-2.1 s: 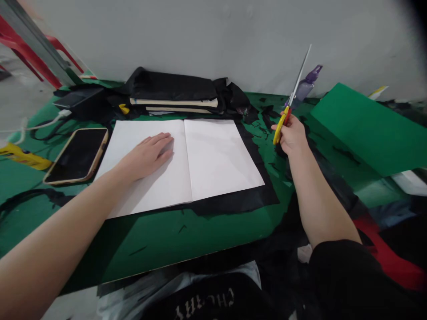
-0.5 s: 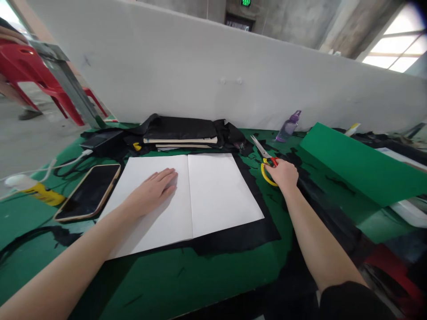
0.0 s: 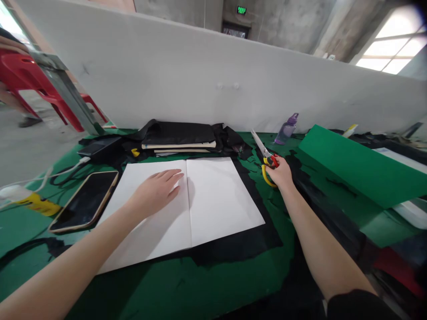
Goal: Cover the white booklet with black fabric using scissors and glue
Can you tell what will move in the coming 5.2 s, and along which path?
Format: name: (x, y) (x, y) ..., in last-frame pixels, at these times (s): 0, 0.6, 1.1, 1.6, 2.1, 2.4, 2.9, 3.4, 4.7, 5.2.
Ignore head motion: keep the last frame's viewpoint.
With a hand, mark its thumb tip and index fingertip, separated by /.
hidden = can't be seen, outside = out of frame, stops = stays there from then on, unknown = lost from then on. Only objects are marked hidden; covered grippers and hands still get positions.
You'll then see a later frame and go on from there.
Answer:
scissors with red and yellow handles: (267, 158) (268, 157) (264, 158) (273, 160) (283, 132) (270, 148) (261, 157) (255, 156) stops
left hand: (179, 185)/(184, 174) (209, 157)/(209, 153) (211, 156)/(212, 154) (211, 155)/(213, 159) (210, 154)/(212, 157) (210, 153)/(213, 157) (211, 152)/(213, 157) (212, 153)/(213, 156) (210, 153)/(213, 155) (209, 151)/(212, 152)
right hand: (264, 166)/(271, 160) (259, 164)/(272, 161) (259, 166)/(269, 158) (269, 166)/(277, 156) (273, 143)/(286, 133) (262, 158)/(273, 148) (262, 164)/(263, 153) (257, 163)/(257, 152) (253, 161)/(253, 154) (255, 160)/(254, 155)

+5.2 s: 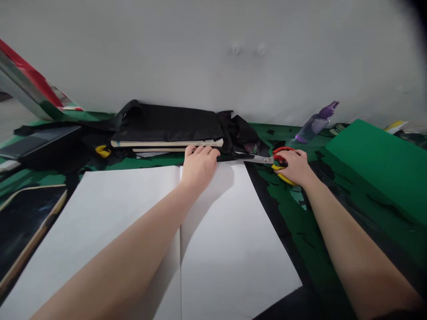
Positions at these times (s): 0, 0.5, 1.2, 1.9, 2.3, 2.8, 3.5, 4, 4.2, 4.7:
scissors with red and yellow handles: (272, 161) (271, 162) (269, 161) (267, 159) (268, 160) (266, 161) (263, 160) stops
left hand: (214, 157)/(219, 157) (213, 157)/(218, 158) (212, 157)/(217, 158) (213, 157)/(218, 158) (213, 157)/(219, 157) (229, 168)/(239, 163) (232, 174)/(242, 162) (232, 175)/(245, 162) stops
right hand: (276, 167)/(275, 160) (278, 168)/(275, 160) (268, 168)/(275, 160) (267, 164)/(272, 158) (266, 165)/(272, 159) (266, 165)/(271, 160) (260, 168)/(269, 158) (257, 167)/(265, 159) stops

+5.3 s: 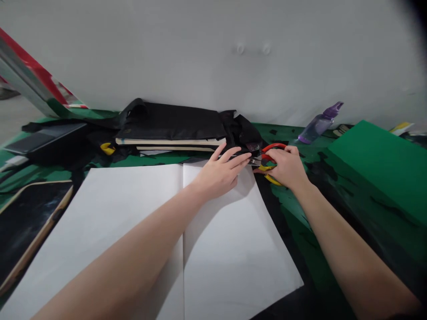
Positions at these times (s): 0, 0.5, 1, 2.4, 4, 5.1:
scissors with red and yellow handles: (262, 161) (263, 161) (256, 157) (244, 155) (234, 156) hidden
left hand: (237, 174)/(251, 162) (239, 174)/(254, 163) (248, 175)/(253, 161) (240, 175)/(249, 165) (241, 170)/(250, 159) (242, 171)/(247, 162)
right hand: (258, 165)/(267, 160) (257, 167)/(267, 161) (253, 168)/(258, 155) (253, 161)/(252, 152) (251, 157)/(246, 153) unknown

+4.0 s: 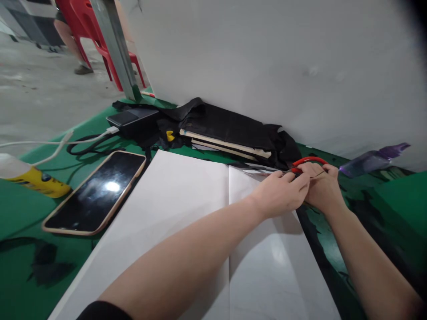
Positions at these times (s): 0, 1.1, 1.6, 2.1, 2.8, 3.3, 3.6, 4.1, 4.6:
scissors with red and yellow handles: (280, 171) hidden hidden (309, 178) (338, 208) (349, 225) stops
white booklet: (229, 253) (229, 253) (229, 253) (229, 253) (229, 253) (229, 253) (233, 254) (241, 257) (212, 262)
black fabric sheet: (330, 276) (330, 276) (330, 276) (330, 276) (330, 276) (330, 276) (351, 318) outside outside
left hand: (299, 188)/(307, 180) (301, 190)/(302, 182) (301, 189)/(302, 184) (311, 162)/(316, 160) (251, 131)/(244, 121) (282, 254)/(272, 231) (193, 277)/(195, 253) (149, 272)/(158, 237) (159, 235)/(180, 227)

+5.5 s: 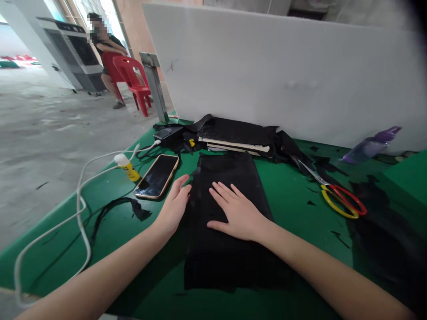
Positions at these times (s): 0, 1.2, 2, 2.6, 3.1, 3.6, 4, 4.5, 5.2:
black fabric sheet: (230, 218) (235, 219) (240, 218) stops
left hand: (189, 184)/(190, 176) (202, 201)/(199, 184) (205, 203)/(202, 184) (209, 206)/(208, 185) (211, 206)/(217, 188) (212, 205)/(213, 182) (230, 242)/(237, 207) (225, 248)/(232, 213) (232, 313)/(253, 263)
right hand: (208, 227)/(209, 190) (271, 199)/(265, 190) (263, 207)/(261, 198) (264, 208)/(271, 181) (247, 252)/(247, 202) (243, 272)/(233, 223) (242, 287)/(231, 227) (223, 199)/(218, 180) (206, 172)/(207, 160)

